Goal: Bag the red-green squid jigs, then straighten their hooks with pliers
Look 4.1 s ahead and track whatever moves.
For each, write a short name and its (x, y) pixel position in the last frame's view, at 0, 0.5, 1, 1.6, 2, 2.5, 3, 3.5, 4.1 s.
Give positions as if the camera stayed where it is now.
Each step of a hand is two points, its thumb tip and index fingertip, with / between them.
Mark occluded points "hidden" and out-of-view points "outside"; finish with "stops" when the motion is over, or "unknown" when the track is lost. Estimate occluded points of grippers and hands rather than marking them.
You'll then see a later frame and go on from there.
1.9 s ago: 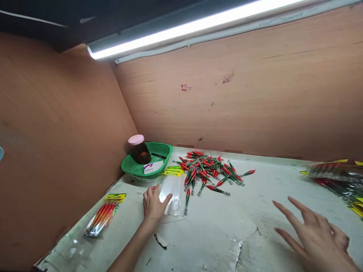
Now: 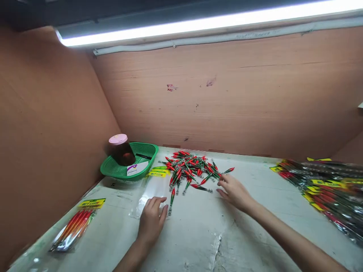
red-green squid jig: (172, 199) (173, 198) (169, 191) (193, 231) (195, 230) (197, 235) (199, 238) (202, 249) (202, 253)
red-green squid jig: (200, 187) (199, 193) (218, 196) (229, 219) (226, 198) (226, 230) (229, 236) (213, 249) (204, 251)
red-green squid jig: hidden hidden (215, 183) (225, 202) (221, 207) (214, 214) (207, 223) stops
left hand: (164, 207)/(165, 203) (170, 204)/(171, 199) (167, 197)/(168, 196) (197, 229)/(195, 221) (199, 225)/(195, 219) (198, 226)/(198, 220) (199, 228)/(198, 223) (205, 240)/(201, 234) (208, 246)/(201, 243)
right hand: (220, 185)/(220, 182) (198, 195)/(201, 190) (219, 195)/(221, 193) (233, 223)/(235, 222) (219, 207)/(222, 207) (223, 206)/(229, 211) (216, 210)/(224, 219) (207, 219)/(214, 231) (203, 214)/(208, 221)

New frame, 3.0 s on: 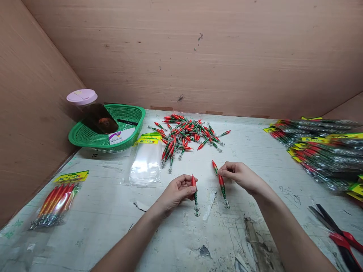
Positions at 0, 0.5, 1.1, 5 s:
red-green squid jig: (195, 193) (198, 200) (197, 203) (186, 191)
red-green squid jig: (223, 189) (211, 202) (202, 204) hidden
left hand: (200, 189)/(196, 183) (206, 198)/(199, 192) (208, 202)/(199, 199) outside
right hand: (213, 170)/(219, 176) (208, 181)/(212, 188) (202, 176)/(206, 180) unknown

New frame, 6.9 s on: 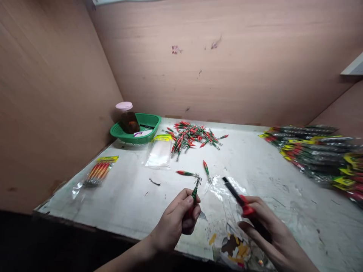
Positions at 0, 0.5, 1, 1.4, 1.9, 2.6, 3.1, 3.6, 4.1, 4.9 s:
red-green squid jig: (195, 192) (190, 157) (191, 166) (190, 165) (192, 166) (193, 165) (192, 163) (192, 167) (193, 167) (186, 169)
red and black pliers: (245, 206) (210, 171) (211, 176) (212, 179) (212, 181) (214, 181) (216, 178) (215, 180) (217, 181) (223, 168)
left hand: (194, 197)/(196, 204) (193, 159)/(194, 161) (190, 169)/(196, 164) (188, 171)/(195, 161) (189, 171)/(195, 161) (189, 172)/(195, 162) (190, 163)/(193, 171) (190, 164)/(194, 175) (191, 166)/(194, 177) (184, 177)/(186, 174)
right hand: (245, 222)/(244, 219) (208, 176)/(212, 181) (211, 181)/(211, 185) (212, 183)/(211, 187) (211, 184)/(211, 189) (214, 186)/(214, 189) (215, 183)/(216, 189) (216, 185)/(214, 188) (217, 186)/(217, 189) (220, 170)/(222, 179)

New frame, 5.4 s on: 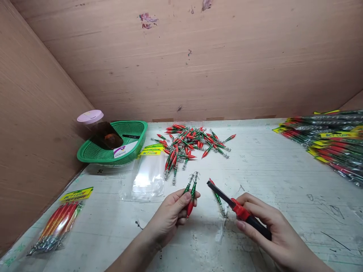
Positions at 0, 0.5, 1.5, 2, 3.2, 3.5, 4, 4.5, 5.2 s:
red-green squid jig: (193, 194) (193, 191) (221, 212) stops
red-green squid jig: (187, 190) (184, 190) (195, 205) hidden hidden hidden hidden hidden hidden
red-green squid jig: (218, 199) (218, 199) (222, 189) (212, 180) (213, 184) (210, 183) (216, 186) stops
red and black pliers: (239, 211) (251, 196) (261, 183) (247, 206) (248, 213) (246, 212) (249, 213) stops
left hand: (193, 191)/(199, 197) (192, 192)/(195, 191) (217, 190)/(219, 188) (213, 184)/(212, 178) (210, 190)/(214, 180) (210, 188)/(211, 180) (208, 193)/(218, 180) (208, 192)/(219, 183) (207, 194)/(217, 185)
right hand: (237, 219)/(239, 228) (246, 203)/(247, 211) (255, 189)/(253, 194) (246, 215)/(247, 226) (248, 224)/(254, 236) (244, 223)/(254, 237) (249, 223)/(253, 236) (250, 225)/(254, 236) (251, 226)/(254, 239)

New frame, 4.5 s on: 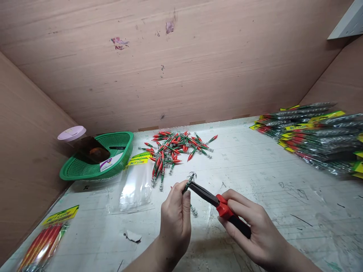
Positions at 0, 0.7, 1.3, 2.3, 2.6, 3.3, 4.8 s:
red-green squid jig: (187, 187) (186, 188) (189, 187) (188, 187) (188, 186) (190, 186) (191, 198)
red and black pliers: (223, 208) (223, 208) (225, 210) (224, 208) (225, 209) (226, 210) (241, 177)
left hand: (186, 193)/(194, 183) (185, 195)/(193, 185) (186, 195)/(192, 185) (187, 193)/(193, 185) (187, 193)/(193, 185) (187, 193)/(192, 187) (175, 188)/(188, 175)
right hand: (224, 218)/(226, 227) (224, 218)/(226, 230) (228, 219)/(230, 231) (225, 218)/(228, 231) (224, 218)/(229, 231) (226, 218)/(233, 232) (236, 182)/(237, 185)

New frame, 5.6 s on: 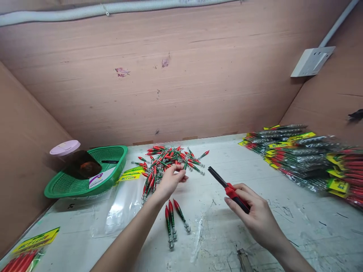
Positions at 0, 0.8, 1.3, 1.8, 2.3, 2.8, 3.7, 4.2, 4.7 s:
red-green squid jig: (185, 166) (192, 187) (179, 180) (191, 211) stops
red-green squid jig: (195, 168) (195, 168) (195, 168) (195, 168) (197, 163) (212, 180) (199, 210) (200, 203) (200, 203)
red-green squid jig: hidden hidden hidden hidden hidden (188, 161) (188, 161) (192, 162) (201, 171)
red and black pliers: (231, 192) (224, 205) (227, 206) (236, 191) (243, 184) (242, 190) (249, 187) (249, 185) (235, 193)
left hand: (187, 168)/(186, 170) (194, 196)/(196, 182) (179, 184)/(185, 177) (182, 185)/(190, 184) (207, 167)/(205, 163) (212, 179)/(209, 174) (191, 195)/(195, 198) (194, 165)/(192, 165) (200, 174)/(199, 171)
right hand: (226, 196)/(226, 201) (223, 214)/(224, 224) (226, 210)/(229, 221) (231, 197)/(235, 206) (238, 189)/(239, 198) (236, 195)/(237, 201) (242, 192)/(242, 198) (243, 190)/(242, 196) (232, 199)/(234, 209)

